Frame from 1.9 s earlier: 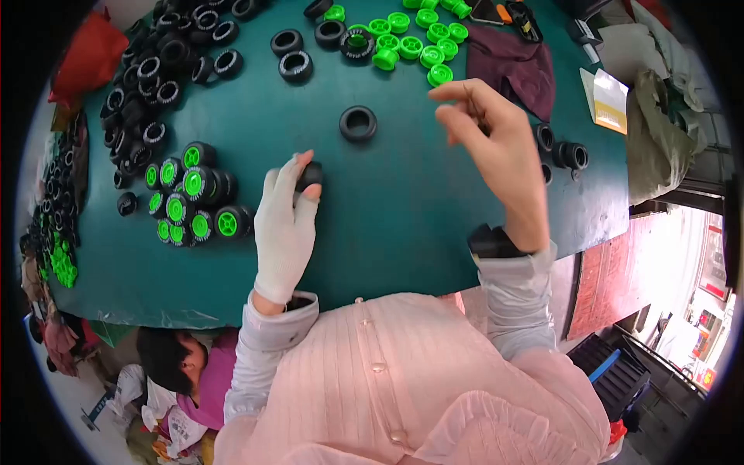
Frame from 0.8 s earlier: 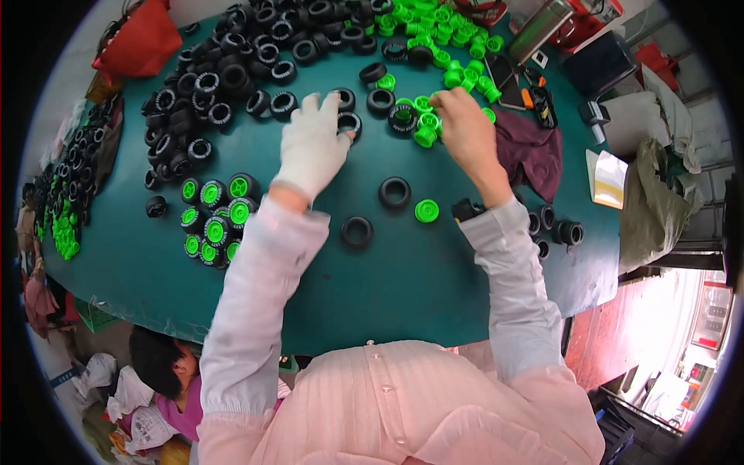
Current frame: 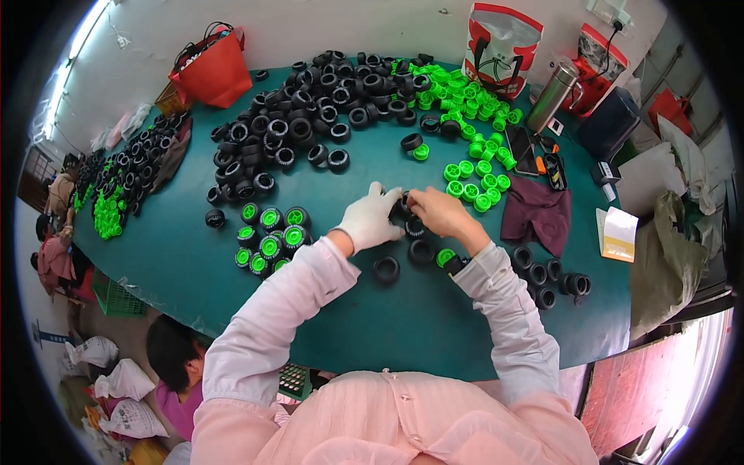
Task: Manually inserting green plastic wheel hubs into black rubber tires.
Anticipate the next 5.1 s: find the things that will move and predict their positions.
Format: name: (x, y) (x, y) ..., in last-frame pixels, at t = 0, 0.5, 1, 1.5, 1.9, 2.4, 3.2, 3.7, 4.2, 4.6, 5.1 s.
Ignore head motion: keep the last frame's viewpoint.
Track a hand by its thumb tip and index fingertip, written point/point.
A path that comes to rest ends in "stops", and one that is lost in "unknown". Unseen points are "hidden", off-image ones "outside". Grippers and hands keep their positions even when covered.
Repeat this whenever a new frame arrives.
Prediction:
green plastic wheel hub: (445, 258) (445, 258) (445, 258) (445, 258) (445, 258) (445, 258) (455, 277) (428, 282) (426, 278) (431, 274) (418, 281)
yellow-handled pry tool: hidden hidden hidden hidden hidden hidden hidden (449, 287) (442, 316) stops
black tire with white lettering: (377, 221) (371, 247) stops
black tire with white lettering: (414, 226) (417, 241) stops
black rubber tire: (371, 200) (365, 223) stops
black rubber tire: (403, 207) (398, 230) stops
bunch of black tires: hidden (395, 117) (398, 122) (391, 150) (389, 193) (381, 198) stops
left hand: (400, 234)/(399, 191) (372, 142)/(370, 106) (383, 132)/(390, 110) (382, 160)/(392, 133) (377, 204)/(389, 175) (356, 204)/(362, 182) (387, 295)/(366, 267) (391, 287)/(382, 254) (367, 269)/(391, 258) (369, 268)/(391, 254) (359, 263)/(384, 263)
right hand: (413, 209)/(411, 204) (449, 132)/(447, 119) (408, 120)/(403, 112) (398, 139)/(393, 137) (398, 183)/(396, 178) (455, 234)/(457, 222) (452, 288)/(463, 270) (426, 292)/(431, 275) (441, 279)/(422, 267) (435, 281)/(430, 265) (421, 291)/(421, 273)

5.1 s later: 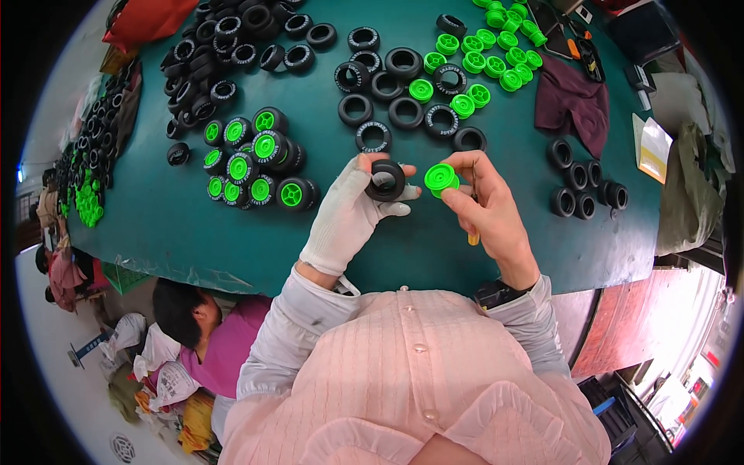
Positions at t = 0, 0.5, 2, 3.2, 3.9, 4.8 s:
black rubber tire: (385, 180) (397, 174) (418, 154) (440, 155) (399, 170) (406, 172)
green plastic wheel hub: (441, 179) (409, 171) (415, 159) hidden (403, 170) (407, 176)
yellow-handled pry tool: (473, 223) hidden hidden (470, 201) (441, 212) (450, 213)
left hand: (356, 160)/(390, 155) (387, 167)/(410, 154) (415, 147)/(426, 136) (437, 171)/(425, 142) (400, 165)/(406, 161) (404, 175)/(402, 154)
right hand: (444, 192)/(441, 166) (430, 184)/(422, 156) (450, 163)/(452, 143) (453, 151)/(448, 152) (417, 151)/(410, 149) (414, 168)/(413, 158)

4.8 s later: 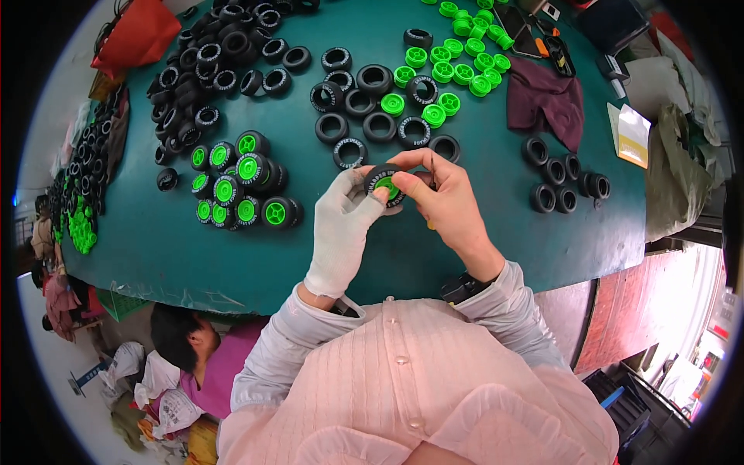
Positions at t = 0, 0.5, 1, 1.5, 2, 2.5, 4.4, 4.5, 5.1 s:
yellow-handled pry tool: (431, 221) hidden hidden hidden (438, 218) (444, 194) hidden hidden hidden
left hand: (384, 188)/(381, 168) (381, 193)/(374, 164) (382, 188)/(376, 162) (389, 186)/(385, 168) (370, 173)/(389, 177) (367, 171)/(392, 171) (388, 195)/(388, 163) (388, 193)/(389, 163) (388, 187)/(382, 160)
right hand: (394, 180)/(392, 171) (384, 185)/(394, 168) (390, 188)/(396, 170) (397, 181)/(401, 171) (411, 171)/(405, 172) (405, 186)/(403, 174) (404, 192)/(407, 193) (403, 196)/(405, 190) (403, 186)/(413, 187)

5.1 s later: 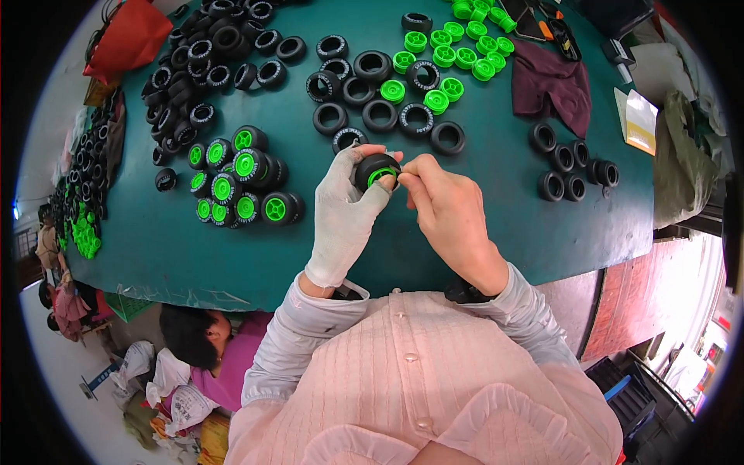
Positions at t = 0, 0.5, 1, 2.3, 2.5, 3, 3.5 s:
black rubber tire: (378, 172) (382, 175) (387, 166) (384, 179) (395, 173) (388, 183) (385, 183)
green plastic wheel hub: (381, 178) (386, 178) (391, 173) (387, 187) (400, 179) (393, 181) (385, 184)
yellow-handled pry tool: hidden hidden hidden (482, 215) (482, 215) (482, 216) (452, 194)
left hand: (390, 179)/(383, 151) (390, 185)/(385, 156) (395, 181)/(384, 146) (392, 187)/(394, 159) (401, 185)/(400, 153) (399, 191)/(403, 160) (389, 190)/(394, 160)
right hand: (405, 178)/(416, 178) (405, 180)/(413, 178) (408, 174)/(414, 154) (408, 192)/(402, 166) (413, 183)/(411, 159) (413, 193)/(404, 167) (413, 200)/(418, 153)

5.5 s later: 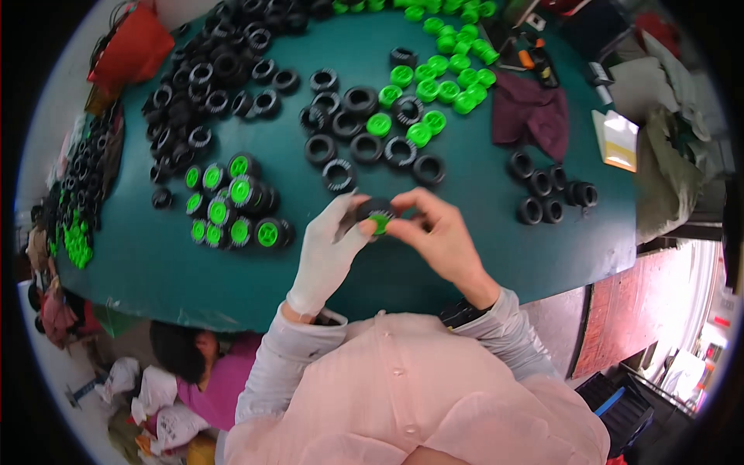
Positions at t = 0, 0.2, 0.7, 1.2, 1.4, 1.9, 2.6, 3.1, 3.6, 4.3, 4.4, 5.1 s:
black rubber tire: (375, 217) (362, 237) (370, 233) (363, 211) (373, 211) (368, 191) (315, 206) (327, 213) (318, 276) (189, 229) (189, 230) (186, 241)
green plastic wheel hub: (378, 223) (362, 237) (370, 234) (363, 213) (374, 217) (369, 191) (313, 206) (326, 213) (312, 277) (186, 231) (186, 232) (183, 241)
yellow-handled pry tool: hidden hidden hidden hidden hidden (424, 232) hidden hidden (443, 253) (443, 250) (443, 251) (441, 258)
left hand: (372, 221)/(369, 203) (359, 231)/(358, 220) (365, 227)/(362, 219) (361, 210)/(360, 197) (369, 213)/(363, 198) (375, 220)/(348, 166) (284, 209)/(320, 176) (296, 211)/(328, 184) (337, 292)/(322, 251) (206, 216)/(176, 209) (210, 215)/(182, 198) (172, 212)/(155, 214)
right hand: (392, 224)/(395, 213) (487, 111)/(485, 102) (496, 44)/(495, 42) (411, 164)/(407, 148) (380, 215)/(384, 192) (388, 192)/(382, 187) (396, 219)/(390, 222) (395, 217)/(389, 223) (406, 210)/(400, 218) (409, 205)/(403, 214) (408, 206)/(403, 216) (405, 213)/(399, 222)

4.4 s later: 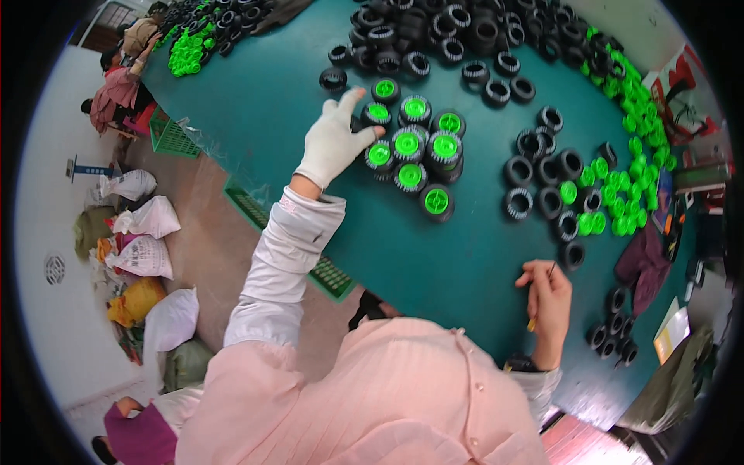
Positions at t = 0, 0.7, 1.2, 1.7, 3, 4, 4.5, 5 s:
yellow-handled pry tool: (532, 319) (527, 322) hidden hidden (549, 314) (565, 296) hidden hidden
black rubber tire: (332, 79) (332, 79) (469, 184) (504, 256) (517, 240) (514, 249) (520, 250) (514, 251)
green plastic wheel hub: (598, 222) (598, 222) (598, 222) (598, 222) (558, 275) (561, 272) (546, 264) (534, 268)
left hand: (373, 130)/(357, 93) (331, 95)/(309, 83) (476, 176)/(472, 163) (497, 257)/(506, 236) (513, 231)/(530, 218) (515, 233)/(530, 230) (530, 238)/(535, 238) (527, 262)/(526, 240)
right hand: (537, 265)/(526, 269) (530, 269)/(520, 271) (525, 267)/(516, 272) (585, 236)/(602, 224) (546, 281)/(553, 260) (541, 280)/(554, 258) (524, 273)/(543, 254) (511, 271)/(534, 253)

